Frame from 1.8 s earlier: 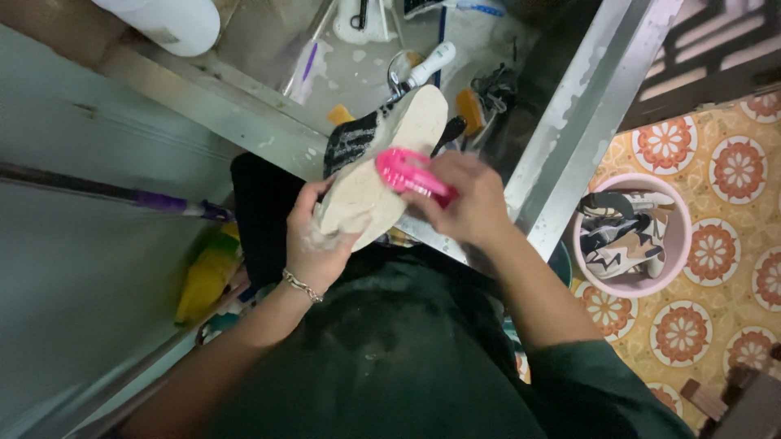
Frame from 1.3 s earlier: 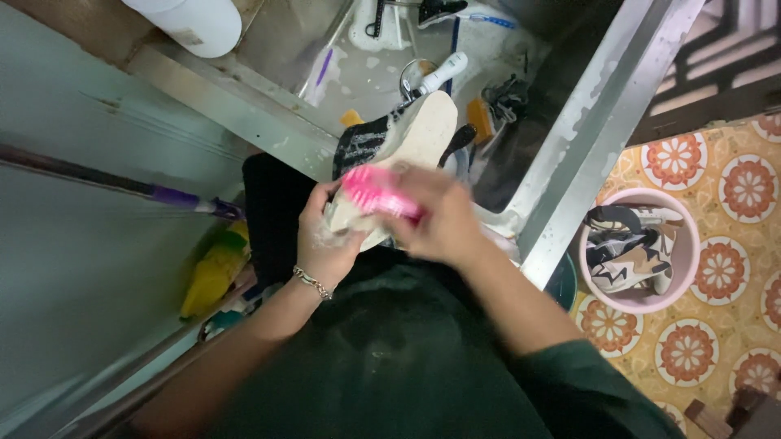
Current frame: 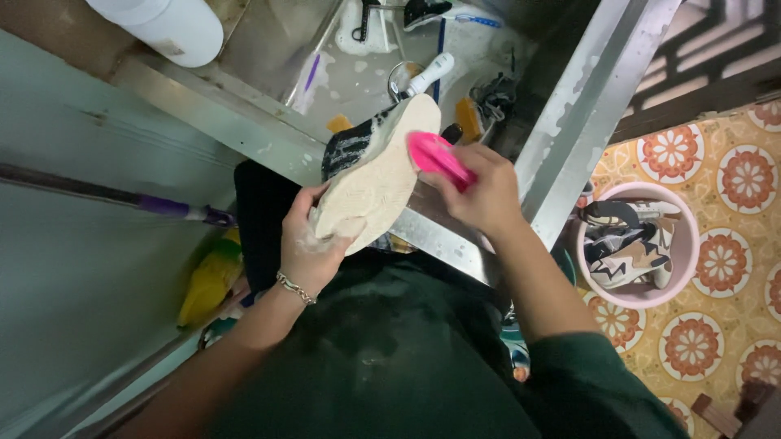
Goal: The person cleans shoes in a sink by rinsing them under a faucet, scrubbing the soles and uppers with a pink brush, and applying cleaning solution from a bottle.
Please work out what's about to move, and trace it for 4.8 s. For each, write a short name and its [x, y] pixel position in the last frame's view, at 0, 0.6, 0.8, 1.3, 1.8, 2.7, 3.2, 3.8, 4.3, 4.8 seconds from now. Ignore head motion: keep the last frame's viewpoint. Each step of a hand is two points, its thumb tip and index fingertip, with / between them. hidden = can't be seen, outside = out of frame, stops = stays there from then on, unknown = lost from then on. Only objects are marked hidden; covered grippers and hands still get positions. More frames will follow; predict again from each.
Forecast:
black patterned sneaker with cream sole: [376, 171] [375, 172] [374, 170] [376, 170] [378, 172] [389, 169] [392, 170] [391, 173] [390, 160] [419, 77]
pink scrub brush: [439, 160] [415, 204] [404, 189] [423, 205] [402, 208] [417, 231] [414, 235] [435, 215] [498, 146] [504, 48]
left hand: [360, 221]/[332, 188] [357, 225]/[331, 189] [360, 223]/[332, 187] [358, 226]/[333, 186] [358, 222]/[335, 183] [399, 247]/[359, 202] [406, 245]/[360, 202] [407, 244]/[361, 199] [386, 214]/[352, 177] [386, 126]/[378, 89]
right hand: [416, 186]/[434, 181] [398, 219]/[414, 205] [394, 210]/[411, 194] [412, 224]/[425, 205] [395, 227]/[408, 211] [405, 239]/[422, 233] [401, 237]/[416, 233] [411, 231]/[425, 227] [479, 142]/[493, 135] [469, 41]/[470, 53]

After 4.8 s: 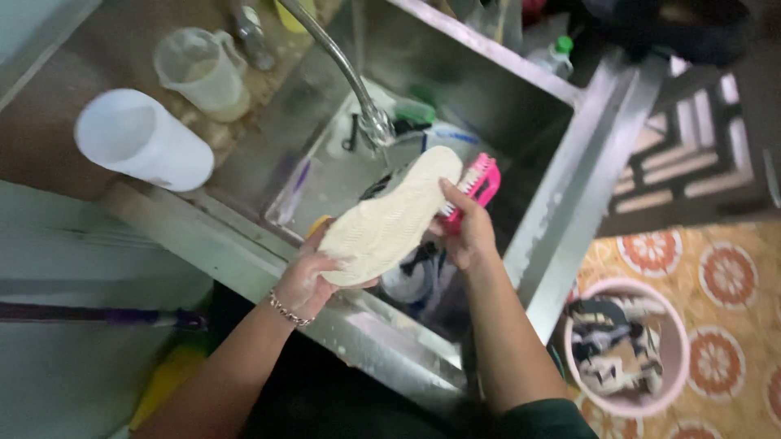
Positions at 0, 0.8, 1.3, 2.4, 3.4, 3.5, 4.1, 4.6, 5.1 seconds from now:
black patterned sneaker with cream sole: [390, 216] [391, 178] [392, 173] [357, 198] [406, 226] [401, 233] [380, 266] [366, 300] [386, 312]
pink scrub brush: [471, 191] [471, 143] [472, 148] [449, 163] [498, 171] [486, 167] [428, 239] [434, 253] [443, 274]
left hand: [352, 267]/[349, 229] [261, 6]/[306, 25] [352, 183]/[343, 179] [313, 109]/[318, 115] [377, 160]/[355, 185] [390, 148]/[394, 148] [414, 183]/[423, 180] [381, 201]/[394, 228] [405, 237]/[385, 219]
right hand: [439, 185]/[442, 189] [436, 145]/[451, 143] [435, 142]/[452, 146] [421, 159]/[423, 161] [457, 189]/[455, 174] [446, 194]/[447, 173] [411, 265]/[439, 226] [392, 276]/[390, 250] [432, 291]/[442, 248]

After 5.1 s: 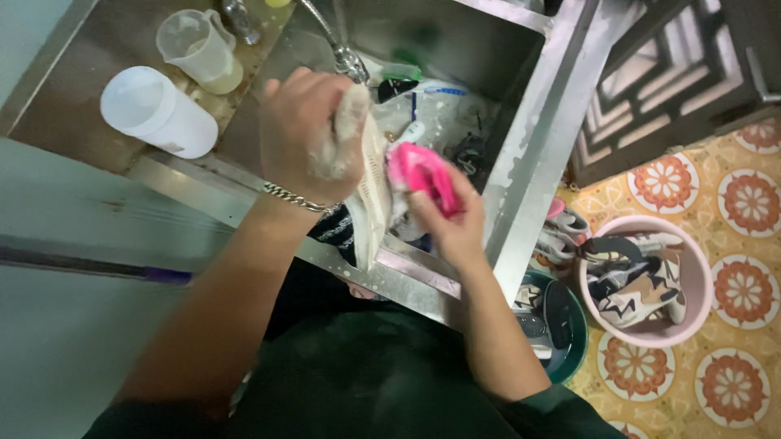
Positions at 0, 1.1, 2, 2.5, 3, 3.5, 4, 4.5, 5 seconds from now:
black patterned sneaker with cream sole: [364, 189] [374, 188] [376, 189] [379, 187] [376, 193] [393, 199] [395, 202] [375, 186] [351, 185]
pink scrub brush: [422, 178] [419, 179] [403, 202] [408, 198] [404, 200] [417, 193] [440, 166] [405, 206] [385, 217]
left hand: [357, 101]/[356, 121] [372, 92]/[373, 108] [373, 96]/[390, 108] [359, 101]/[386, 125] [360, 132]/[389, 127] [395, 208]/[416, 111] [392, 204]/[408, 126] [375, 150]/[394, 121] [349, 114]/[350, 128]
right hand: [413, 191]/[421, 158] [393, 198]/[402, 182] [392, 213]/[394, 183] [382, 205]/[402, 192] [413, 179]/[422, 162] [404, 207]/[448, 192] [410, 190]/[455, 181] [390, 223]/[400, 198] [376, 231]/[381, 220]

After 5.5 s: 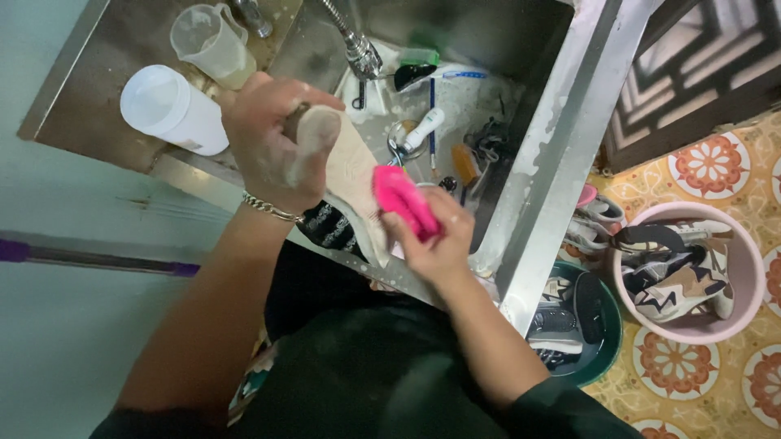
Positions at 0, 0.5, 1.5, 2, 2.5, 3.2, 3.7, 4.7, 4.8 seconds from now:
black patterned sneaker with cream sole: [344, 179] [330, 181] [313, 187] [303, 191] [282, 216] [292, 246] [299, 231] [320, 255] [322, 256]
pink scrub brush: [405, 202] [396, 226] [411, 212] [375, 251] [385, 237] [395, 248] [419, 231] [418, 266] [434, 247]
left hand: [332, 119]/[338, 115] [291, 112]/[302, 128] [247, 119]/[280, 122] [227, 129]/[260, 132] [186, 163]/[192, 175] [196, 216]/[202, 223] [310, 271]/[236, 208] [307, 292]/[266, 263] [309, 295]/[268, 265]
right hand: [389, 218]/[396, 198] [381, 241]/[389, 233] [393, 229]/[398, 227] [365, 263]/[377, 240] [377, 252]/[390, 237] [381, 262]/[399, 243] [400, 247]/[418, 231] [409, 285]/[416, 261] [418, 270]/[425, 254]

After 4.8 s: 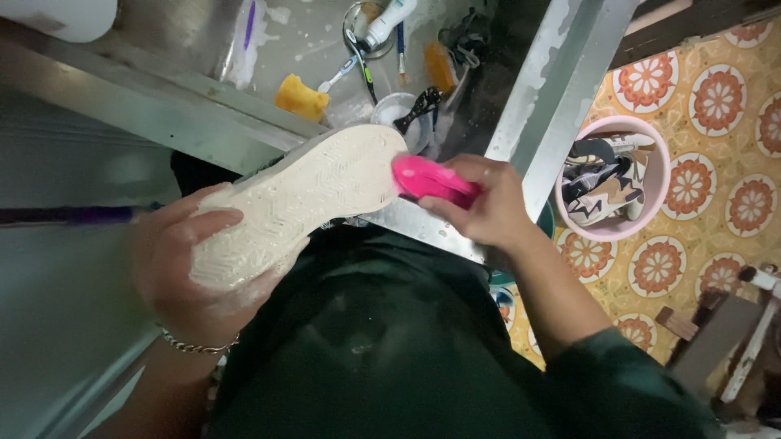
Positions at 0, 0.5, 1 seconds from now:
right hand: [417, 210]/[421, 190] [414, 219]/[419, 181] [414, 210]/[414, 175]

